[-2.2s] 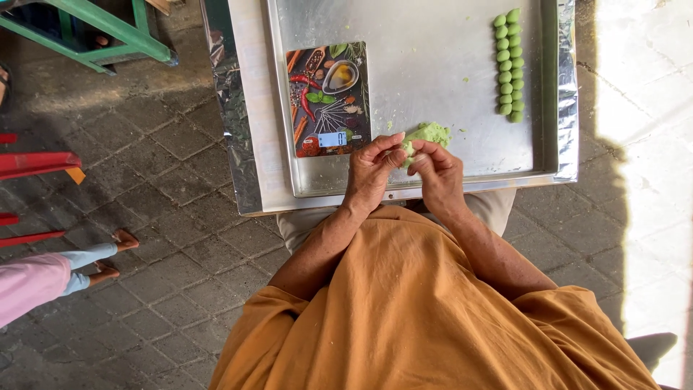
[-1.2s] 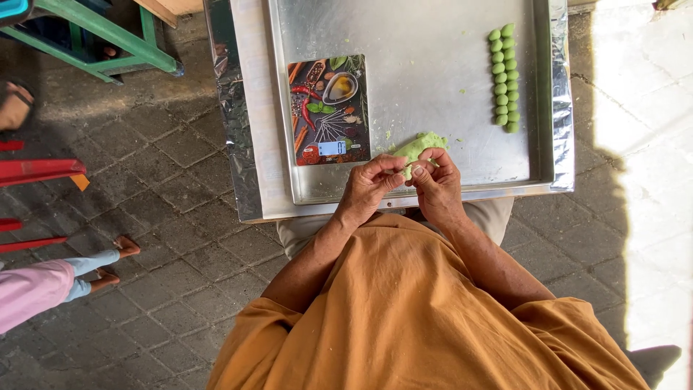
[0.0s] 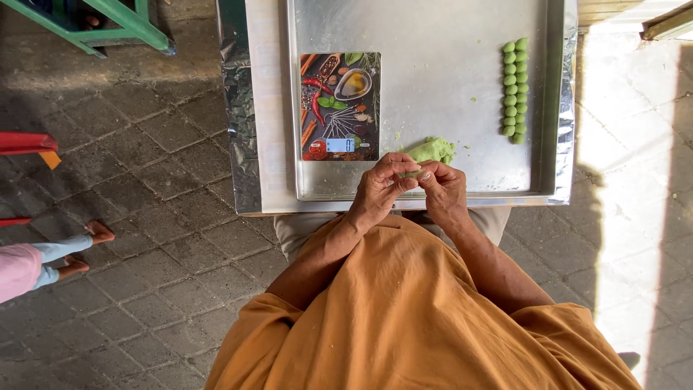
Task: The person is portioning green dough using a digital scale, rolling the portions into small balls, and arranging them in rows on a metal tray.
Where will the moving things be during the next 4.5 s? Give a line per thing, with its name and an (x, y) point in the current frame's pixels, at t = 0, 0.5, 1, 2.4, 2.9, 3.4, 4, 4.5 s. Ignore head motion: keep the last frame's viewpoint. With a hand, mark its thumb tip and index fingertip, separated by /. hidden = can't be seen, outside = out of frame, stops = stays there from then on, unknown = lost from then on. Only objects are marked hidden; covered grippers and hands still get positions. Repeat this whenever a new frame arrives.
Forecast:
left hand: (417, 180)/(417, 166) (420, 175)/(419, 169) (425, 172)/(420, 164) (403, 168)/(406, 167) (409, 181)/(413, 152) (407, 165)/(412, 165) (415, 173)/(417, 167) (414, 173)/(419, 167)
right hand: (422, 170)/(418, 178) (422, 174)/(419, 167) (430, 174)/(433, 167) (408, 178)/(411, 175) (419, 179)/(414, 176) (417, 171)/(417, 162) (419, 173)/(420, 168) (420, 175)/(424, 168)

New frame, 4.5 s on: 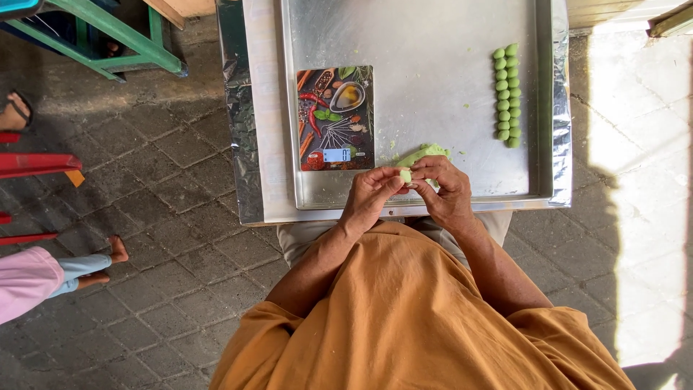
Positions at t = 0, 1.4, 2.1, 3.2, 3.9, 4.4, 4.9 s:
left hand: (403, 178)/(409, 173) (401, 176)/(407, 168) (406, 174)/(398, 172) (401, 170)/(408, 172) (419, 192)/(432, 172) (393, 170)/(402, 165) (392, 172)/(402, 176)
right hand: (409, 180)/(413, 173) (404, 187)/(404, 178) (414, 179)/(412, 171) (402, 186)/(408, 165) (441, 168)/(434, 129) (404, 185)/(402, 157) (399, 184)/(399, 168)

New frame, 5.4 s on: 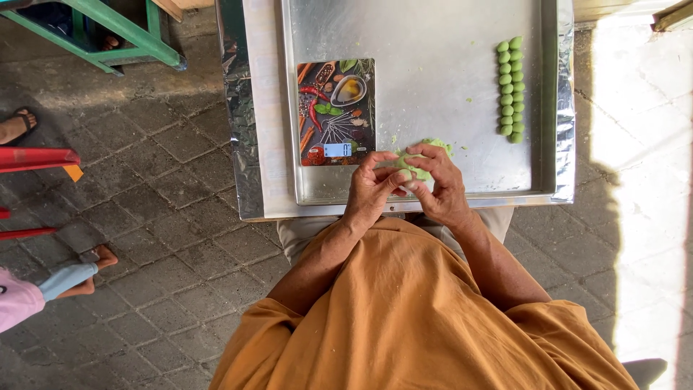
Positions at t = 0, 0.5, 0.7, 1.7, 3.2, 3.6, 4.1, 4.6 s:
left hand: (404, 173)/(398, 156) (401, 174)/(407, 163) (401, 172)/(401, 167) (395, 163)/(400, 153) (359, 168)/(393, 109) (377, 194)/(394, 133) (363, 156)/(392, 102) (357, 160)/(388, 106)
right hand: (407, 182)/(406, 157) (403, 180)/(408, 170) (410, 175)/(415, 161) (408, 173)/(400, 154) (401, 226)/(413, 149) (396, 238)/(399, 172) (383, 176)/(432, 116) (397, 186)/(426, 107)

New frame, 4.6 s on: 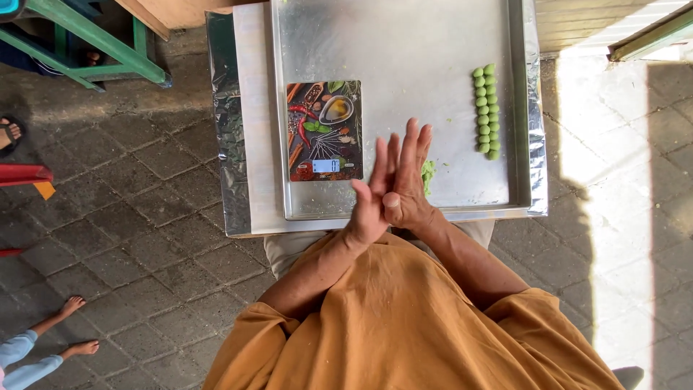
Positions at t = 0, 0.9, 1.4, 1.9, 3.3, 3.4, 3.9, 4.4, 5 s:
left hand: (348, 180)/(377, 130) (354, 187)/(382, 137) (347, 184)/(371, 133) (346, 188)/(374, 138) (383, 226)/(399, 154) (367, 185)/(389, 147) (340, 174)/(366, 126) (345, 187)/(372, 136) (340, 182)/(357, 129)
right hand: (386, 205)/(412, 131) (388, 203)/(404, 147) (388, 233)/(399, 175) (390, 272)/(399, 166) (383, 215)/(396, 161) (386, 215)/(401, 159) (387, 214)/(407, 151) (378, 235)/(388, 164) (369, 210)/(404, 151)

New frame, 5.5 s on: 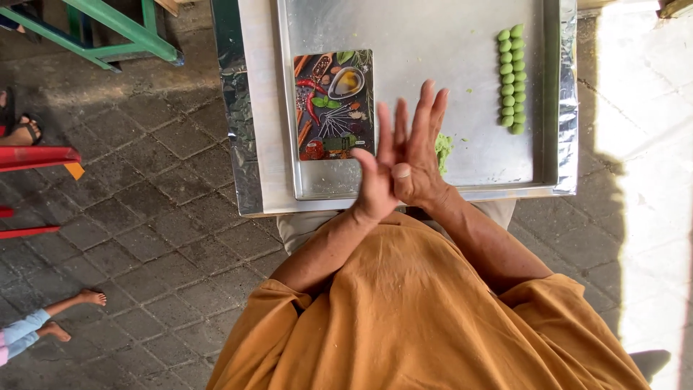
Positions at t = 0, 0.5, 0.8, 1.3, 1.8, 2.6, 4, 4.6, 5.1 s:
left hand: (330, 149)/(360, 94) (342, 150)/(373, 94) (352, 160)/(387, 107) (347, 141)/(377, 92) (361, 205)/(357, 150) (342, 132)/(388, 110) (364, 158)/(393, 138) (422, 175)/(427, 157) (427, 167)/(432, 156)
right hand: (396, 176)/(427, 95) (394, 187)/(412, 122) (399, 178)/(421, 104) (380, 205)/(398, 115) (385, 201)/(410, 109) (377, 186)/(368, 166) (517, 137)/(518, 135) (450, 149)/(447, 141) (439, 151)/(427, 135)

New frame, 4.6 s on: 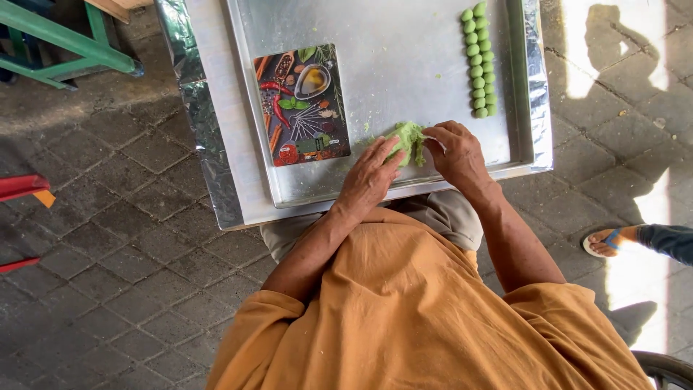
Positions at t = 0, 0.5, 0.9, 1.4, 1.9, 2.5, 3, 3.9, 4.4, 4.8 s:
small pinch of green dough: hidden hidden hidden hidden hidden (426, 129) (360, 148) (272, 125) stops
left hand: (401, 171)/(404, 152) (405, 161)/(410, 150) (403, 160)/(395, 160) (400, 168)/(395, 169) (397, 169)/(393, 166) (403, 169)/(395, 165) (357, 150)/(361, 144) (305, 349)/(265, 355) (295, 347)/(262, 364) (242, 348)/(208, 378)
right hand: (426, 140)/(422, 133) (416, 144)/(401, 130) (407, 150)/(404, 143) (412, 135)/(404, 131) (408, 146)/(401, 136) (423, 132)/(428, 123) (388, 153)/(385, 147) (420, 150)/(416, 145) (421, 149)/(418, 146) (428, 148)/(423, 143)

